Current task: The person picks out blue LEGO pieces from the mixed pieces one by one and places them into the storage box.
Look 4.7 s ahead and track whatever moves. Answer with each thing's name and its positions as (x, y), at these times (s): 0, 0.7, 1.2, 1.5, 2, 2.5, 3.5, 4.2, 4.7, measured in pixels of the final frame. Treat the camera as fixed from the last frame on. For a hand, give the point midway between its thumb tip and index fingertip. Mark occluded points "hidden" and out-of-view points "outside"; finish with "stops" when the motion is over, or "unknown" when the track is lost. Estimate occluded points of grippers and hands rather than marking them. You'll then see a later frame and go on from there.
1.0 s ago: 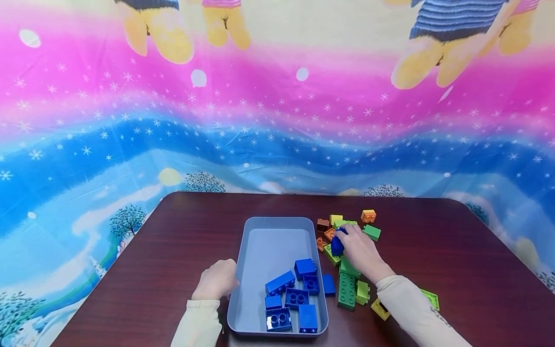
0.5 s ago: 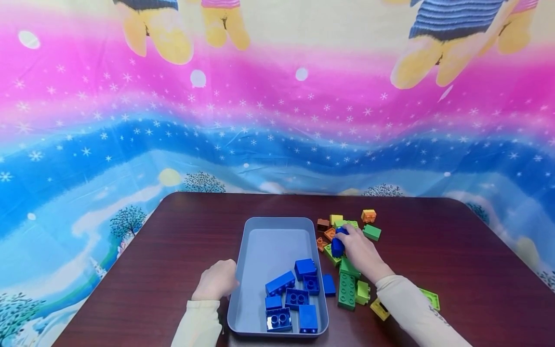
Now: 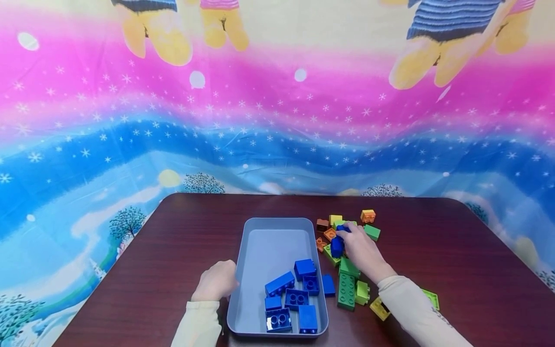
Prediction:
blue rectangular LEGO brick: (343, 229) (343, 224) (336, 221) (329, 220) (318, 223) (306, 225) (286, 247) (282, 258) (280, 263)
right hand: (343, 240) (342, 235) (336, 233) (328, 231) (316, 234) (304, 236) (286, 257) (282, 269) (283, 274)

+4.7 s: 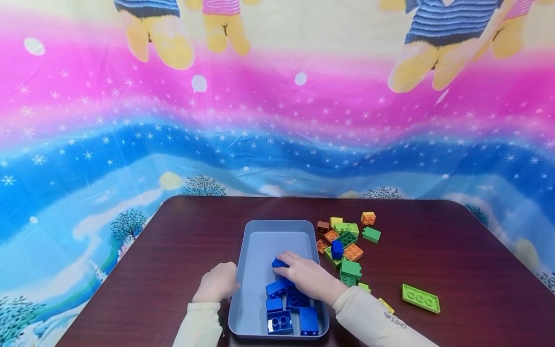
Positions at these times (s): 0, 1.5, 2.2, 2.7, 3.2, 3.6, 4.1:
right hand: (284, 275) (320, 248) (329, 254) (335, 255) (330, 249) (326, 248) (321, 247)

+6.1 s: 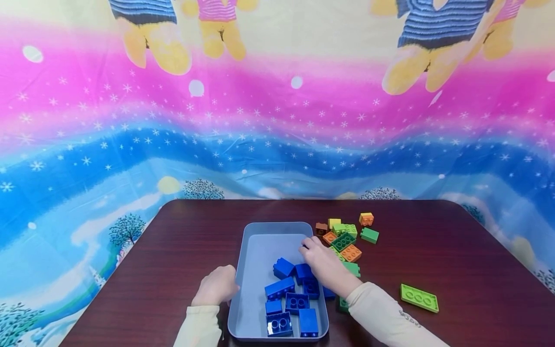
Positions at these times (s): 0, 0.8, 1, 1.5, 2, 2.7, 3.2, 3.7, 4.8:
right hand: (305, 256) (300, 259) (298, 258) (293, 264) (294, 265) (302, 271) (310, 270) (323, 275) (330, 297)

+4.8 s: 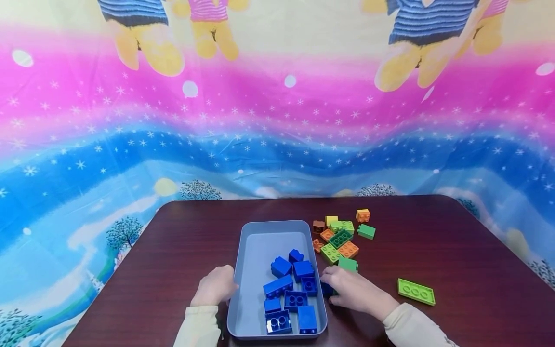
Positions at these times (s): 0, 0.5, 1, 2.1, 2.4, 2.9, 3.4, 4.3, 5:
blue LEGO brick: (326, 288) (326, 288) (328, 283) (319, 259) (315, 258) (308, 257) (304, 260) (302, 256) (299, 254)
right hand: (327, 293) (325, 289) (327, 285) (319, 263) (314, 261) (309, 260) (306, 263) (304, 258) (301, 256)

